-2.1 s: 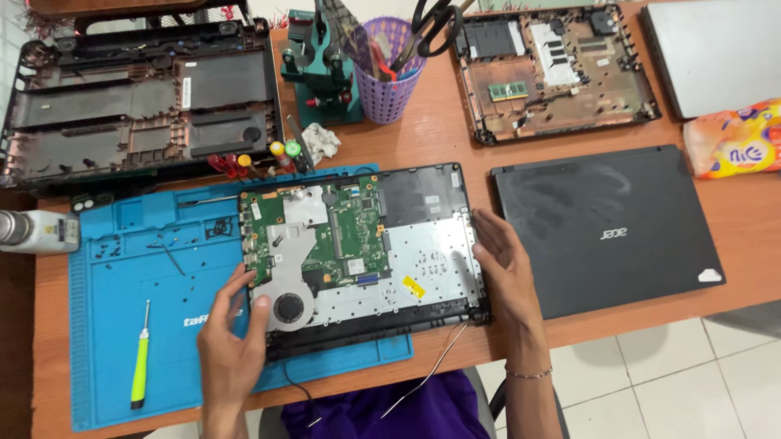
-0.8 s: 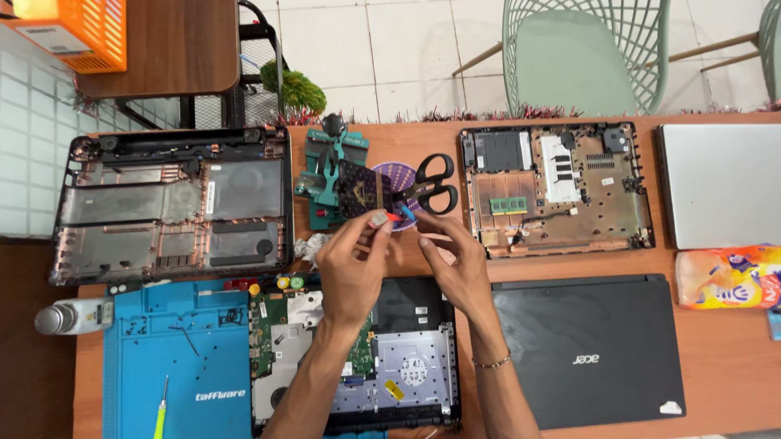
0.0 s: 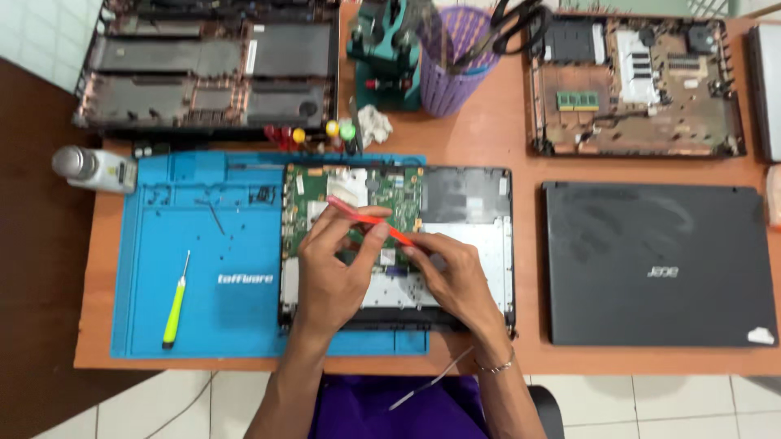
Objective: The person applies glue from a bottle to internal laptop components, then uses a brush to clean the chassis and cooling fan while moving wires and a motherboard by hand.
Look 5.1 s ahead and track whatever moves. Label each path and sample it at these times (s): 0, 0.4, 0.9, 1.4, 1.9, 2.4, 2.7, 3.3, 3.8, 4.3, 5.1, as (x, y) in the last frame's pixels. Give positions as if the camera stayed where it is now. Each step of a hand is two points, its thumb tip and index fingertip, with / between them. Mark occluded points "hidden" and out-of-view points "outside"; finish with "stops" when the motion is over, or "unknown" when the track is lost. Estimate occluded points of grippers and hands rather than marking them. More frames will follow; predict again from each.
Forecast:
pink toothbrush: (372, 222) (313, 246) (289, 320) (281, 329) (280, 328) (283, 350) (301, 356) (316, 354) (335, 364) (337, 352) (336, 352)
left hand: (382, 228)/(383, 215) (308, 268)/(320, 257) (258, 346)/(267, 323) (230, 354)/(256, 329) (229, 354)/(251, 335) (222, 414)/(250, 352) (278, 409)/(285, 365) (294, 420)/(301, 362) (300, 413)/(315, 365) (297, 405)/(315, 358) (291, 380)/(318, 347)
right hand: (407, 251)/(406, 235) (371, 300)/(370, 274) (362, 330)/(347, 295) (361, 329)/(346, 297) (361, 330)/(347, 298) (361, 329)/(346, 296) (363, 327)/(347, 297) (389, 326)/(368, 306) (419, 339)/(412, 320) (422, 338)/(421, 331) (420, 339)/(421, 335)

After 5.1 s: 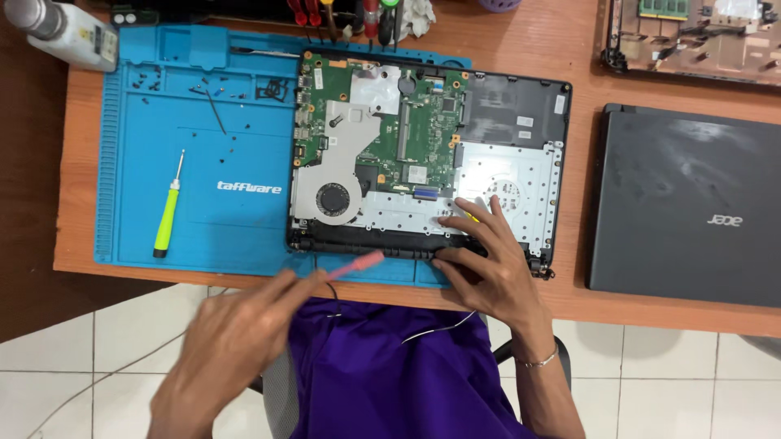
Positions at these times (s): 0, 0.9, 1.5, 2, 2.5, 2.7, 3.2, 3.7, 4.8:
pink toothbrush: (338, 272) (360, 246) (378, 246) (390, 243) (393, 243) (395, 250) (399, 263) (409, 260) (414, 258)
left hand: (284, 299)/(318, 265) (300, 270)/(341, 236) (323, 280)/(362, 233) (327, 267)/(377, 232) (324, 275)/(373, 232) (325, 288)/(378, 237) (338, 288)/(385, 253) (343, 284)/(396, 248) (350, 270)/(394, 247)
right hand: (439, 266)/(440, 260) (439, 268)/(443, 261) (457, 272)/(463, 252) (529, 253)/(525, 237) (525, 256)/(522, 240) (522, 257)/(519, 243) (522, 257)/(521, 244) (519, 257)/(523, 243) (509, 275)/(523, 250)

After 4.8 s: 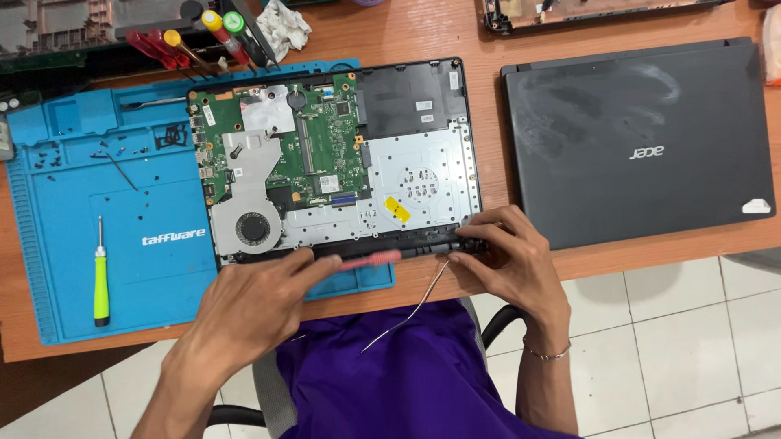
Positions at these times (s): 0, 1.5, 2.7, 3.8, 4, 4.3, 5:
pink toothbrush: (354, 263) (381, 256) (402, 266) (191, 182) (186, 192) (379, 188) (441, 197)
open laptop chassis with green motherboard and fan: (337, 163) (337, 163) (337, 163) (370, 180) (345, 174) (335, 160) (335, 160)
left hand: (291, 291)/(332, 258) (334, 280)/(368, 245) (342, 301)/(384, 260) (201, 207)/(231, 226) (192, 219)/(199, 223) (311, 222)/(353, 176) (383, 206)/(425, 188)
right hand: (453, 258)/(460, 230) (459, 261)/(466, 233) (482, 263)/(468, 231) (512, 198)/(533, 144) (492, 190)/(509, 133) (480, 202)/(498, 135) (571, 175)/(505, 138)

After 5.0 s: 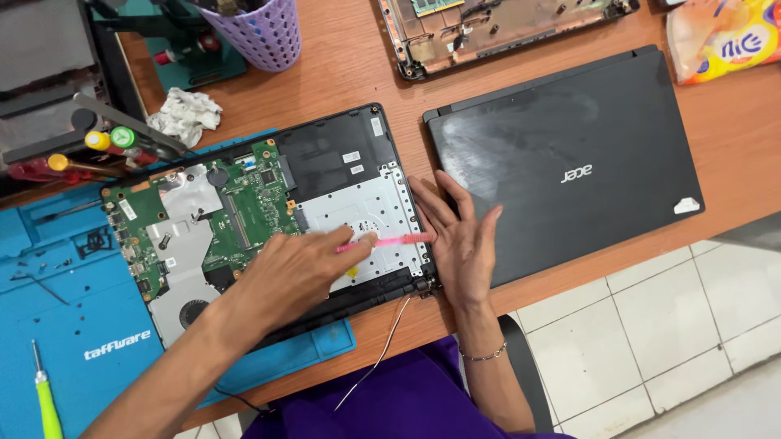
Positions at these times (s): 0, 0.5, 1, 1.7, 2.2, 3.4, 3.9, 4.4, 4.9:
pink toothbrush: (386, 241) (387, 263) (388, 278) (387, 288) (393, 295) (387, 270) (390, 268) (386, 260) (383, 271)
left hand: (328, 261)/(367, 235) (344, 282)/(372, 256) (343, 290)/(373, 267) (341, 319)/(368, 278) (345, 329)/(372, 286) (343, 299)/(368, 260) (341, 287)/(370, 258) (338, 278)/(365, 251) (337, 290)/(363, 259)
right hand: (503, 206)/(439, 173) (497, 205)/(431, 177) (488, 203)/(425, 180) stops

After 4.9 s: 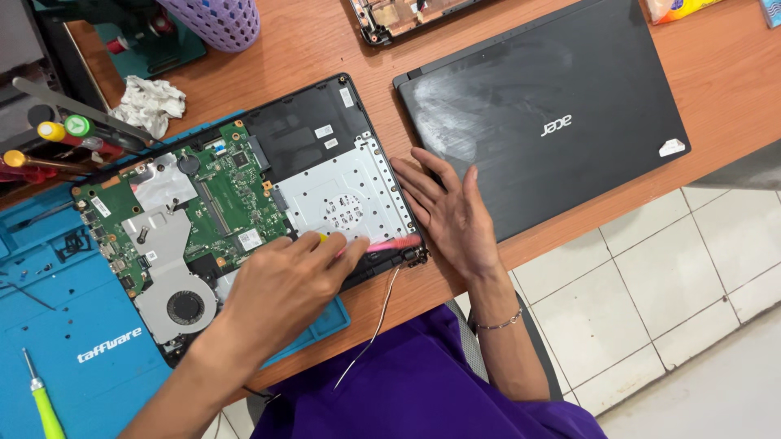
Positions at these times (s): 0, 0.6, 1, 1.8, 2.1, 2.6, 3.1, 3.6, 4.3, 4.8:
pink toothbrush: (378, 246) (369, 264) (361, 270) (359, 286) (356, 285) (356, 268) (359, 266) (353, 257) (357, 241) (371, 244)
left hand: (332, 270)/(356, 236) (320, 295)/(345, 258) (314, 304)/(339, 264) (306, 321)/(338, 280) (307, 323)/(333, 282) (310, 299)/(337, 264) (310, 294)/(337, 262) (303, 287)/(332, 257) (305, 287)/(336, 241) (317, 298)/(349, 244)
right hand: (476, 167)/(413, 151) (461, 170)/(414, 150) (453, 176)/(414, 152) (446, 181)/(413, 156) stops

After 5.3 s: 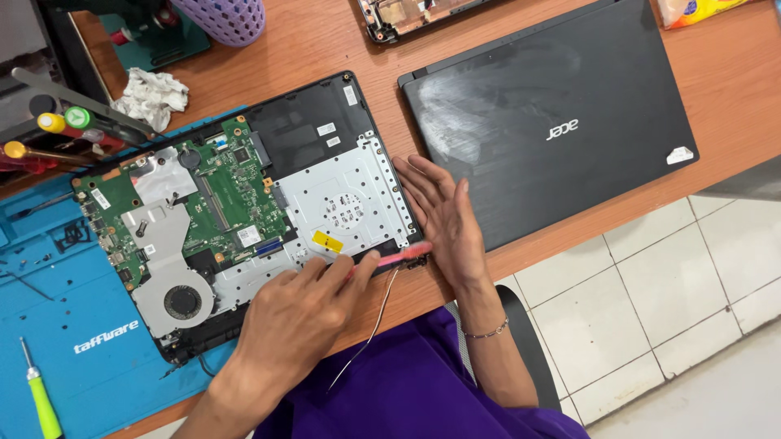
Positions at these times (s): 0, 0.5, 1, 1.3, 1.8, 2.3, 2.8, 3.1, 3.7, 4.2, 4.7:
pink toothbrush: (388, 259) (386, 265) (380, 269) (380, 258) (386, 235) (384, 207) (382, 207) (379, 208) (365, 212) (363, 209) (352, 252)
left hand: (341, 296)/(366, 252) (336, 309)/(363, 258) (322, 315)/(355, 263) (326, 304)/(357, 255) (344, 241)/(369, 222) (358, 203)/(389, 201) (359, 206)/(387, 198) (355, 209)/(386, 199) (320, 213)/(366, 198) (315, 218)/(360, 200) (288, 286)/(329, 249)

